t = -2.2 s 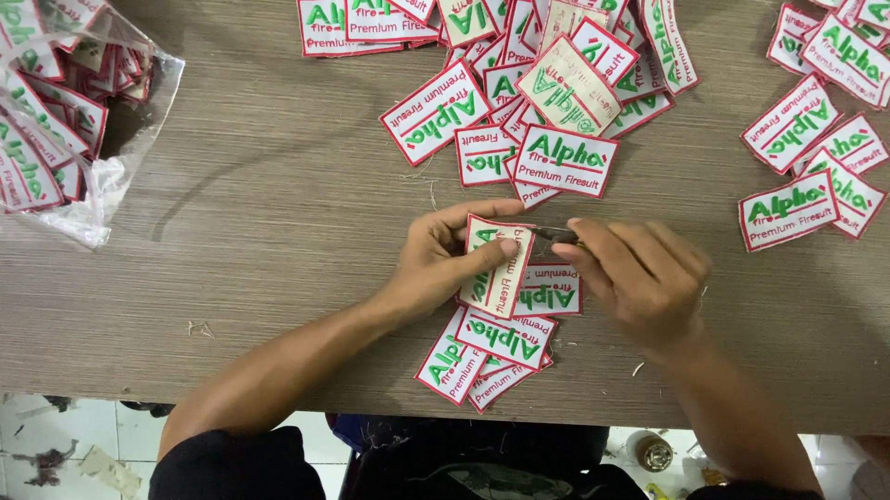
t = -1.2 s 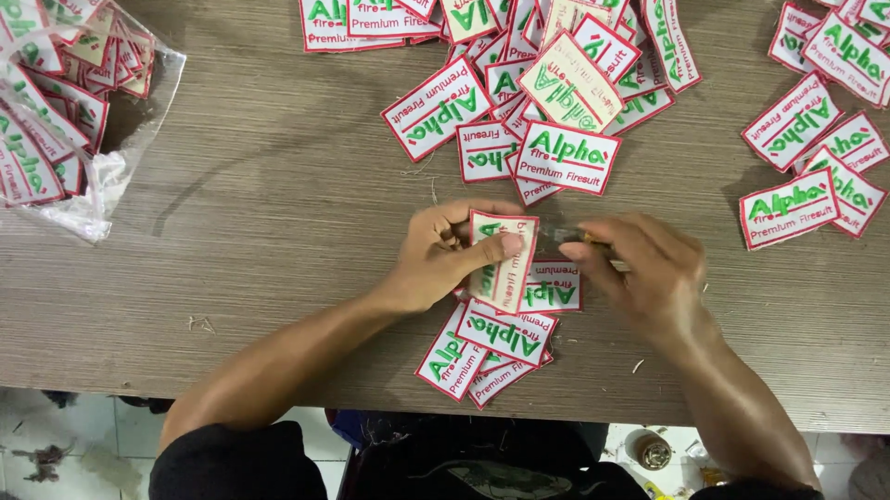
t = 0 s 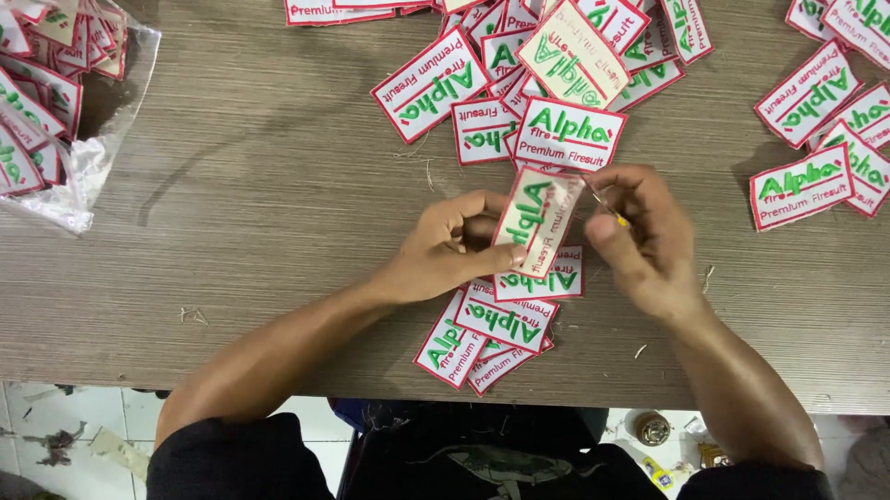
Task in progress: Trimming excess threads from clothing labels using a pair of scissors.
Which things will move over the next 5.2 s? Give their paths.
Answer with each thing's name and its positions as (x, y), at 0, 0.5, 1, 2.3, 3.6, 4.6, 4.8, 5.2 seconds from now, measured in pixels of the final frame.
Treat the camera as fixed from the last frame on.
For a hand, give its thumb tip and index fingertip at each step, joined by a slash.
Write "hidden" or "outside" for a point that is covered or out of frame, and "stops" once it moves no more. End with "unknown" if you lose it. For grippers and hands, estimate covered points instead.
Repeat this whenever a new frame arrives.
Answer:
yellow-handled thread snips: (609, 208) (612, 213) (608, 218) (665, 192) (665, 185) (563, 247) (581, 244) (607, 240)
red-bordered Alpha label: (538, 222) (516, 254) (515, 256) (545, 231) (547, 223) (573, 100) stops
red-bordered Alpha label: (545, 278) (545, 278) (545, 278) (545, 278) (545, 278) (543, 270) (531, 260) (533, 254)
left hand: (525, 260)/(530, 217) (493, 234)/(518, 249) (515, 228)/(520, 205) (523, 257)/(527, 247) (516, 262)/(525, 238) (478, 191)/(479, 160) (532, 287)/(529, 211) (506, 211)/(508, 206)
right hand: (595, 213)/(592, 184) (579, 217)/(574, 196) (558, 227)/(567, 218) (593, 185)/(603, 178) (598, 188)/(606, 180) (548, 264)/(565, 235) (552, 258)/(571, 244) (558, 255)/(590, 245)

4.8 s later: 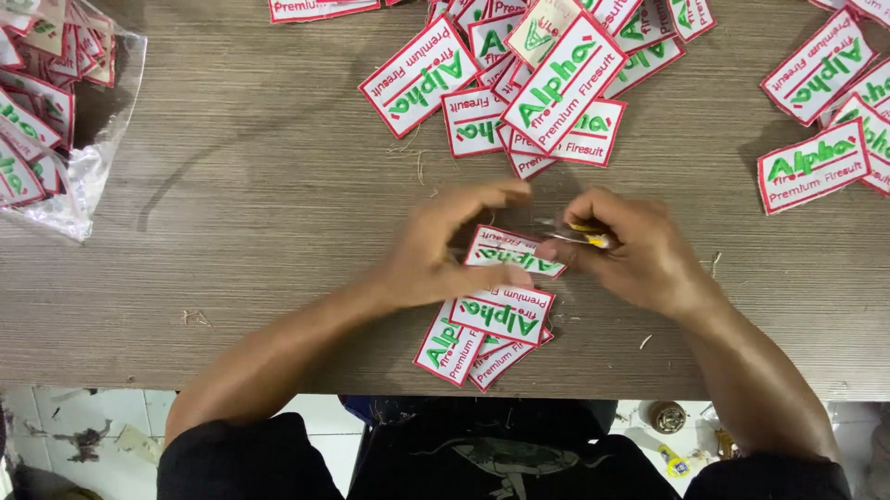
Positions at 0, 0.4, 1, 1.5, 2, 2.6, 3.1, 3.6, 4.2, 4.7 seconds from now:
yellow-handled thread snips: (578, 233) (606, 229) (637, 203) (649, 180) (568, 225) (596, 228) (605, 202) (603, 199) (614, 182) (589, 193)
red-bordered Alpha label: (517, 253) (519, 247) (536, 209) (540, 195) (543, 225) (541, 251) (549, 228) (546, 230) (552, 221) (535, 193)
left hand: (526, 280)/(521, 201) (497, 203)/(501, 197) (489, 200)/(507, 191) (499, 201)/(503, 185) (517, 228)/(524, 209) (507, 223)/(514, 229) outside/(584, 471) unknown
right hand: (549, 249)/(569, 233) (555, 246)/(588, 234) (571, 207)/(610, 215) (582, 188)/(627, 193) (543, 228)/(576, 210) (560, 221)/(568, 223) (572, 191)/(594, 218) (570, 189)/(584, 209) (582, 183)/(590, 200) (553, 203)/(558, 212)

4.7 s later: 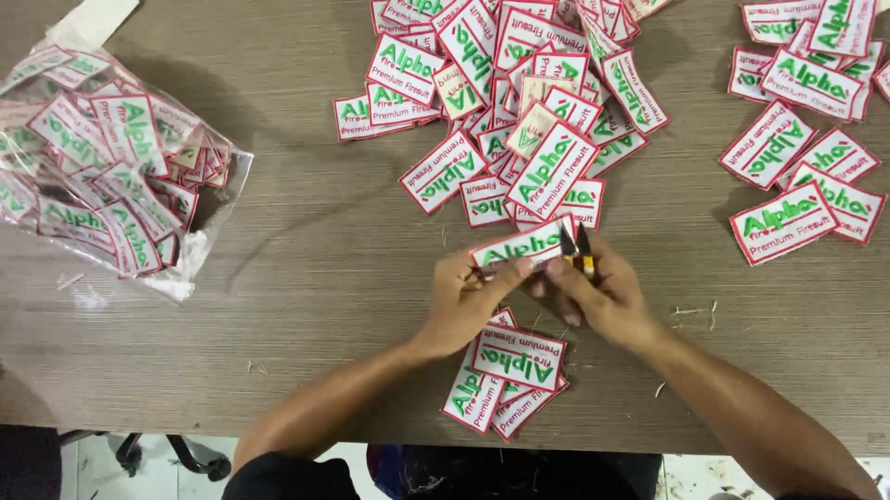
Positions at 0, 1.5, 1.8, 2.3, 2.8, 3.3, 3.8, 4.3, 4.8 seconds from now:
yellow-handled thread snips: (577, 253) (587, 273) (597, 262) (611, 244) (600, 245) (620, 233) (614, 229) (582, 275) (580, 267)
red-bordered Alpha label: (524, 247) (551, 295) (546, 275) (556, 250) (546, 252) (563, 234) (559, 249) (552, 279) (551, 270)
left hand: (530, 276)/(521, 248) (526, 279)/(528, 273) (469, 226)/(478, 219) (487, 249)/(493, 228) (534, 298)/(536, 277) (530, 309)/(543, 299) (524, 289)/(535, 279) (517, 277)/(522, 286) (524, 272)/(521, 263)
right hand: (550, 261)/(555, 269) (559, 276)/(562, 268) (569, 256)/(571, 265) (578, 238)/(577, 254) (569, 240)/(567, 255) (591, 224)/(587, 249) (584, 246)/(584, 252) (551, 271)/(568, 274) (558, 262)/(574, 260)

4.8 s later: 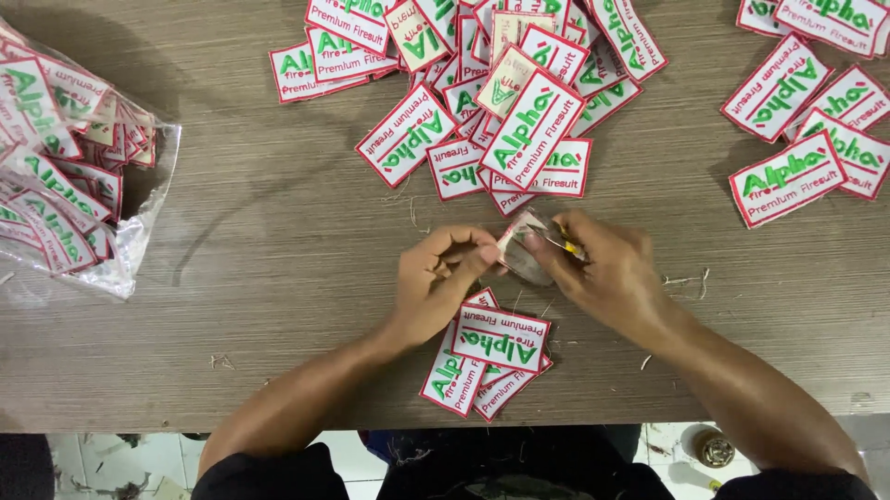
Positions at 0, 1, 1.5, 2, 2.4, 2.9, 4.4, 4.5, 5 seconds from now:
yellow-handled thread snips: (560, 242) (543, 249) (568, 238) (556, 243) (520, 254) (584, 223) (617, 250) (630, 212) (610, 200)
red-bordered Alpha label: (528, 247) (519, 237) (529, 259) (505, 236) (536, 221) (512, 227) (502, 246) (499, 245) (484, 218)
left hand: (497, 253)/(494, 240) (477, 240)/(485, 239) (486, 249)/(492, 244) (463, 225)/(478, 229) (461, 243)/(469, 243) (447, 227)/(460, 231) (497, 254)/(495, 229) (496, 254)/(492, 229) (472, 233)/(466, 219)
right hand: (535, 237)/(554, 234) (523, 256)/(547, 241) (520, 256)/(552, 227) (523, 257)/(564, 229) (503, 267)/(541, 256) (538, 248)/(573, 214) (633, 261)/(576, 275) (599, 220)/(567, 222) (566, 193)/(558, 233)

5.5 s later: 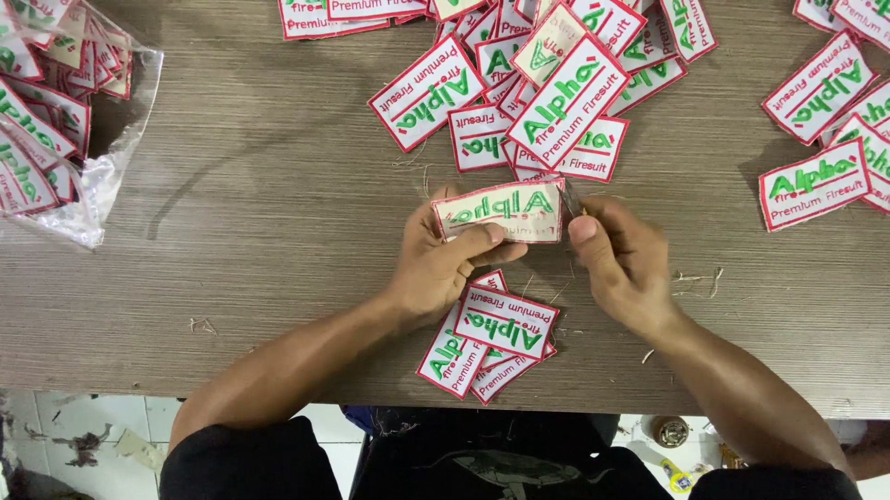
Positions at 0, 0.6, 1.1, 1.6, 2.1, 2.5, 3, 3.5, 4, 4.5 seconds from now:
yellow-handled thread snips: (574, 206) (609, 195) (678, 211) (599, 236) (536, 290) (554, 274) (603, 246) (622, 229) (654, 223) (631, 228)
red-bordered Alpha label: (499, 215) (533, 247) (637, 166) (613, 94) stops
red-bordered Alpha label: (505, 321) (505, 321) (505, 321) (508, 307) (507, 300) (516, 287) (526, 281) (543, 257) (552, 267) (554, 270)
left hand: (506, 226)/(485, 211) (521, 252)/(519, 228) (472, 197)/(482, 185) (516, 285)/(506, 277) (478, 185)/(475, 135) (522, 275)/(501, 244) (521, 273)/(510, 250) (516, 259)/(519, 205) (526, 263)/(530, 202) (526, 252)/(517, 257)
right hand: (584, 219)/(561, 219) (607, 214)/(585, 200) (627, 191)/(673, 186) (570, 225)/(578, 218) (540, 304)/(531, 267) (564, 283)/(550, 244) (553, 245)/(542, 223) (583, 208)/(582, 214) (611, 203)/(612, 200) (593, 217)/(578, 211)

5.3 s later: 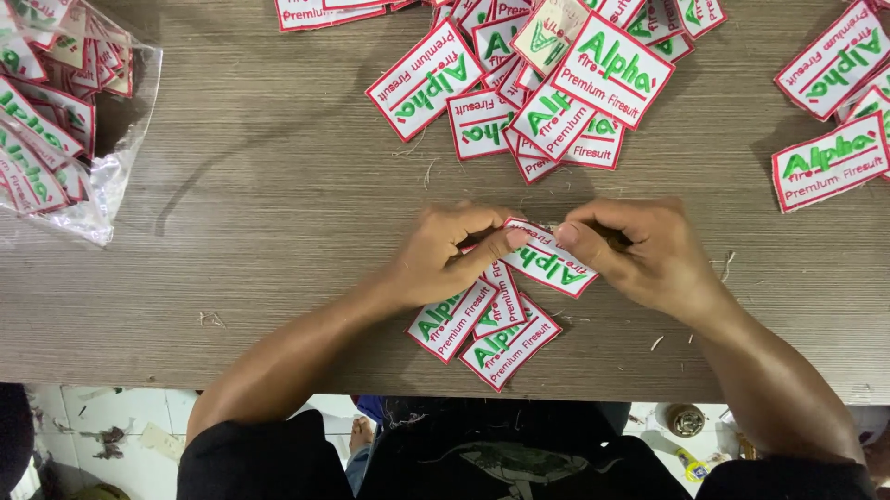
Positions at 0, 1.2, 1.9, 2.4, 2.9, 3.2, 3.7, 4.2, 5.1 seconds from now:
yellow-handled thread snips: (567, 229) (563, 225) (580, 238) (596, 219) (596, 216) (596, 242) (616, 210) (621, 200) (570, 201)
red-bordered Alpha label: (549, 257) (544, 264) (530, 251) (540, 229) (513, 192) (490, 166) (498, 183) (494, 189) (503, 201)
left hand: (526, 223)/(505, 248) (524, 231)/(529, 235) (498, 202)/(512, 198) (526, 263)/(524, 211) (520, 219)/(517, 198) (501, 195)/(494, 172) (508, 205)/(499, 185) (506, 206)/(497, 191) (512, 225)/(507, 211)
right hand: (565, 225)/(562, 241) (559, 226)/(553, 244) (550, 240)/(553, 244) (568, 213)/(568, 226) (542, 246)/(551, 222) (546, 248)/(559, 269) (562, 215)/(562, 212) (582, 188)/(571, 198) (564, 203)/(561, 223)

